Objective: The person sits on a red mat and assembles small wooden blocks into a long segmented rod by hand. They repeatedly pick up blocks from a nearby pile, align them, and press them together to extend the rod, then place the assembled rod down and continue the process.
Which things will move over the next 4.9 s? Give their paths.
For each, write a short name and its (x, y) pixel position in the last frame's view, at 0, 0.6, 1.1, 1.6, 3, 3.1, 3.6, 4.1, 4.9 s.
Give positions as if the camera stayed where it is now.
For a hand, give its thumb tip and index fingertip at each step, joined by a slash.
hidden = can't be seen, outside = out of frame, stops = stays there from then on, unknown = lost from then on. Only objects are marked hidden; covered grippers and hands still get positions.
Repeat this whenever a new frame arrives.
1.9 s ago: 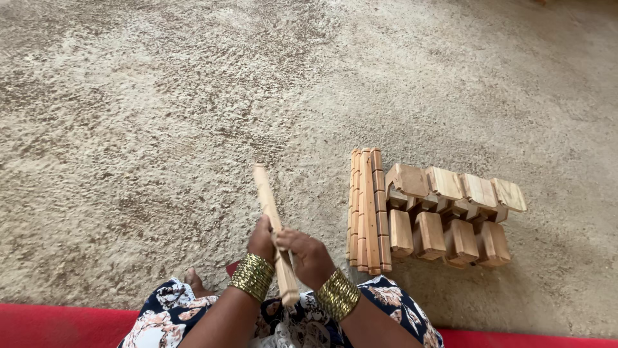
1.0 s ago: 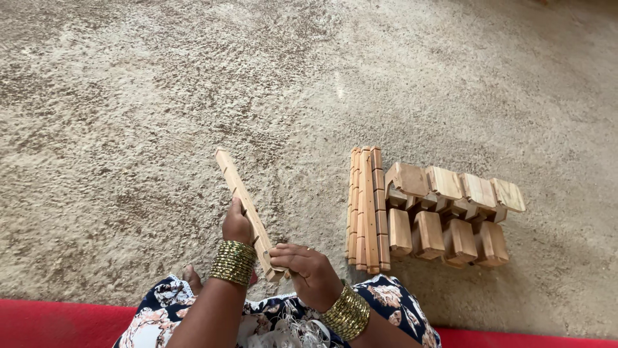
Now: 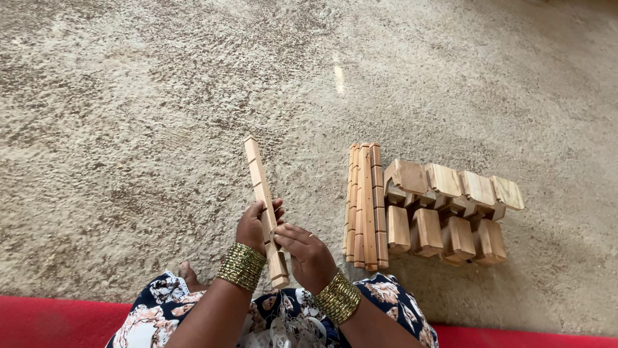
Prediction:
notched wooden rod: (266, 210) (261, 203) (286, 208) (283, 207) (294, 223) (305, 234) (265, 203) (286, 215) (288, 217)
small folded sandpaper piece: (272, 254) (271, 246) hidden hidden hidden hidden hidden (287, 223) (287, 224)
left hand: (258, 201)/(275, 201) (250, 199)/(265, 204) (279, 209)/(288, 204) (276, 208)/(286, 207) (290, 215)/(300, 222) (299, 227)/(309, 232) (260, 202)/(272, 207) (281, 207)/(294, 215) (281, 210)/(292, 216)
right hand: (289, 245)/(276, 239) (280, 252)/(270, 257) (307, 231)/(294, 220) (303, 231)/(293, 222) (301, 212)/(297, 214) (320, 207)/(314, 203) (279, 241)/(272, 243) (298, 227)/(289, 225) (300, 225)/(289, 224)

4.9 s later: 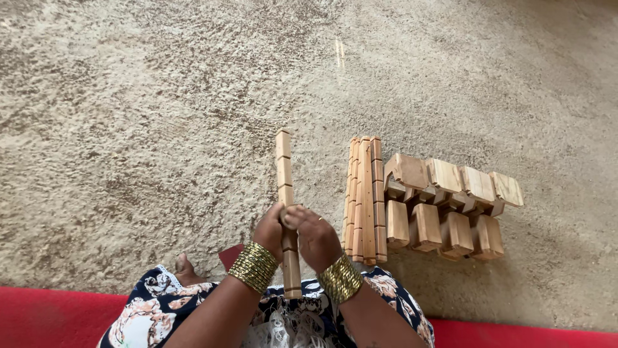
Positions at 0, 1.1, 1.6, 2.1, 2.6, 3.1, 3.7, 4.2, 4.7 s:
notched wooden rod: (287, 211) (291, 225) (301, 236) (308, 243) (290, 226) (286, 237) (293, 265) (282, 244) (267, 236)
small folded sandpaper piece: (286, 217) (289, 206) (313, 195) (337, 186) (290, 216) hidden hidden hidden (278, 291)
left hand: (280, 203)/(291, 209) (291, 211)/(300, 221) (311, 237)/(312, 227) (318, 250)/(320, 240) (283, 211)/(296, 220) (291, 228)/(298, 222) (287, 264)/(290, 243) (274, 249)/(276, 229) (261, 235)/(263, 215)
right hand: (300, 218)/(288, 218) (296, 214)/(291, 209) (315, 200)/(309, 198) (345, 197)/(334, 184) (305, 220)/(292, 211) (296, 252)/(282, 243) (308, 274)/(295, 264) (298, 290)/(286, 277) (291, 320)/(280, 305)

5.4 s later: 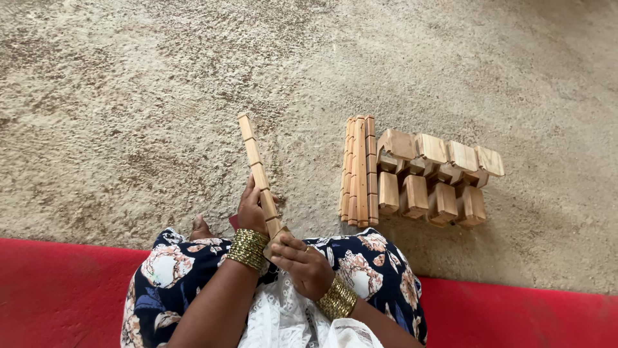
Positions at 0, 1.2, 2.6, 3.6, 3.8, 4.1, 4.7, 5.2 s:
notched wooden rod: (262, 184) (258, 178) (303, 200) (286, 182) (282, 177) (302, 191) (314, 193) (287, 179)
small folded sandpaper piece: (273, 246) (276, 237) (305, 196) (310, 173) (311, 169) (313, 162) (298, 173) (286, 183)
left hand: (256, 188)/(257, 172) (251, 185)/(269, 184) (298, 206)/(311, 207) (280, 186)/(293, 191) (282, 185)/(291, 192) (298, 195)/(307, 200) (307, 202)/(320, 208) (281, 187)/(295, 189)
right hand: (288, 261)/(277, 258) (291, 250)/(278, 248) (311, 209)/(302, 201) (300, 197)/(289, 195) (298, 196)/(288, 195) (320, 170)/(311, 164) (330, 162)/(322, 160) (297, 188)/(287, 186)

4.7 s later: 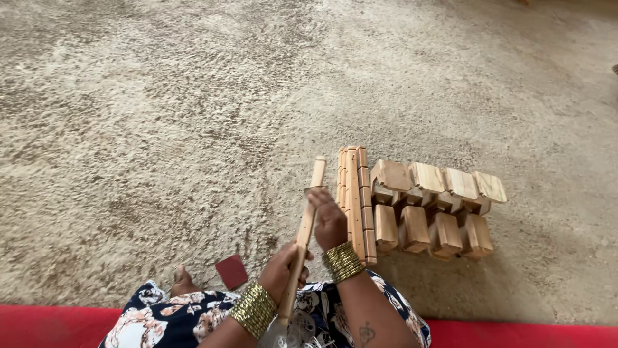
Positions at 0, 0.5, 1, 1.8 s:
notched wooden rod: (303, 237) (273, 222) (267, 213) (246, 203)
small folded sandpaper piece: (285, 215) (271, 227) hidden hidden
left hand: (295, 247)/(310, 253) (267, 231)/(283, 232) (260, 224)/(271, 216) (239, 210)/(247, 200)
right hand: (318, 201)/(310, 200) (283, 232)/(273, 230) (279, 226)/(266, 226) (273, 250)/(258, 250)

